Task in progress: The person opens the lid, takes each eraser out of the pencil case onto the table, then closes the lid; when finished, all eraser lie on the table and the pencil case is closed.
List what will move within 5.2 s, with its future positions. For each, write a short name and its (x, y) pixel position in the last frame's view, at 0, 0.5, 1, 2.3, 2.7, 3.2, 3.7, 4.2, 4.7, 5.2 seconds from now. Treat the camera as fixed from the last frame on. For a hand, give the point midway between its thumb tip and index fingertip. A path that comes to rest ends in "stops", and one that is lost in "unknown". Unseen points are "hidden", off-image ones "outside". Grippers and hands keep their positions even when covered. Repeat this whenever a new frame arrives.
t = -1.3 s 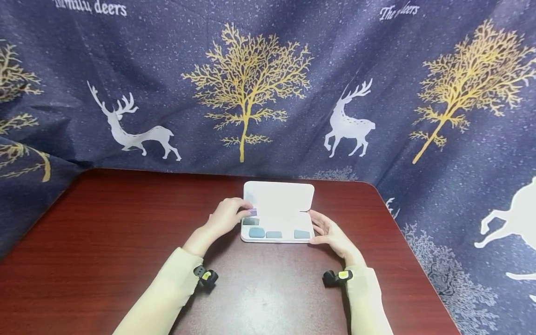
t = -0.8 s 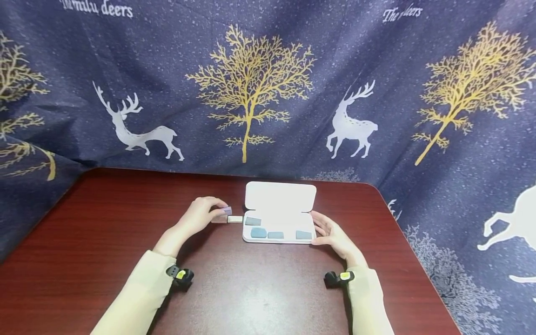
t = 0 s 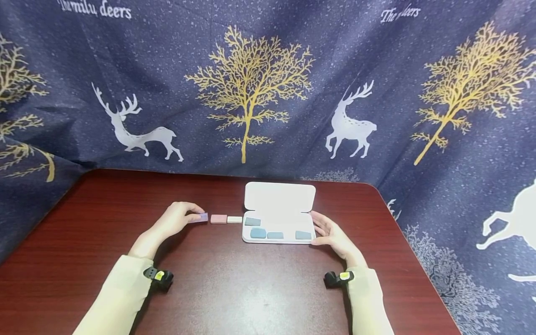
left hand: (200, 216) (201, 218) (203, 216) (203, 216) (204, 215) (207, 212) (233, 213) (252, 217) (258, 221) (258, 224)

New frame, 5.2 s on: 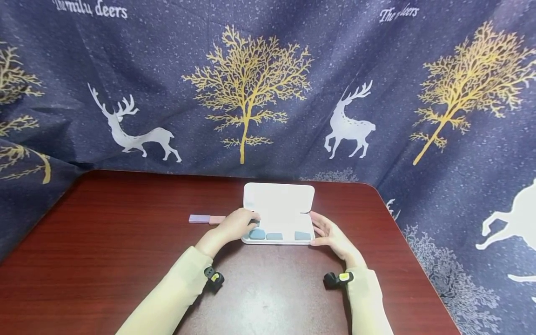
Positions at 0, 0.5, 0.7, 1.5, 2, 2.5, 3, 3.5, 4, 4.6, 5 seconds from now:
gray-green eraser: (253, 222) (253, 222) (253, 222) (253, 221) (253, 222) (252, 216) (226, 212) (194, 211) (179, 217) stops
left hand: (257, 225) (257, 224) (257, 223) (257, 222) (256, 222) (255, 213) (227, 209) (196, 208) (182, 214) stops

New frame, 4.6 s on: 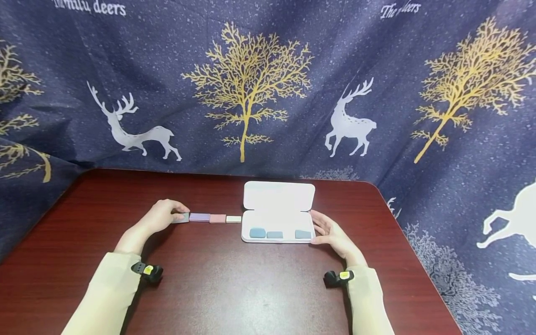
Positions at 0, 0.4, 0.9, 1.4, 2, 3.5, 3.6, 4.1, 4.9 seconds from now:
left hand: (184, 216) (186, 215) (186, 215) (185, 214) (189, 208) (284, 227) (289, 228) (302, 231) (308, 237)

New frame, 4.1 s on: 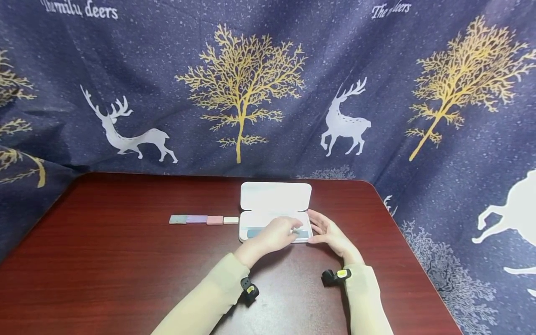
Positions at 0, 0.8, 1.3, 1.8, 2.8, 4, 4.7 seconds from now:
gray rectangular eraser: (301, 234) (304, 234) (305, 233) (305, 233) (305, 233) (303, 232) (287, 228)

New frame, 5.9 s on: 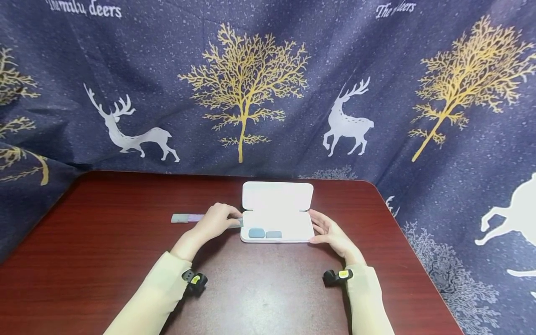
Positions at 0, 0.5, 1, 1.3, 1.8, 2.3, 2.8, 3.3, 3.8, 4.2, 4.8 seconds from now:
left hand: (240, 220) (236, 227) (237, 230) (237, 228) (238, 228) (237, 228) (237, 227) (242, 221) (263, 227) (273, 231) (280, 237)

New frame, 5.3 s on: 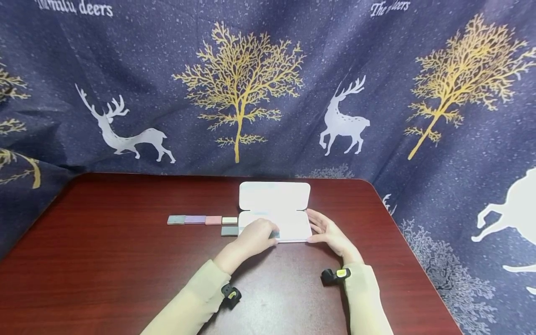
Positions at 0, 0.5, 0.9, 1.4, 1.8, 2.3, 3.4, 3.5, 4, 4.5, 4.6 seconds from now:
gray rectangular eraser: (275, 234) (275, 234) (275, 235) (275, 234) (275, 234) (275, 234) (225, 227) (221, 226) (212, 231) stops
left hand: (277, 238) (277, 232) (277, 233) (277, 233) (277, 233) (277, 233) (227, 222) (223, 222) (215, 228) stops

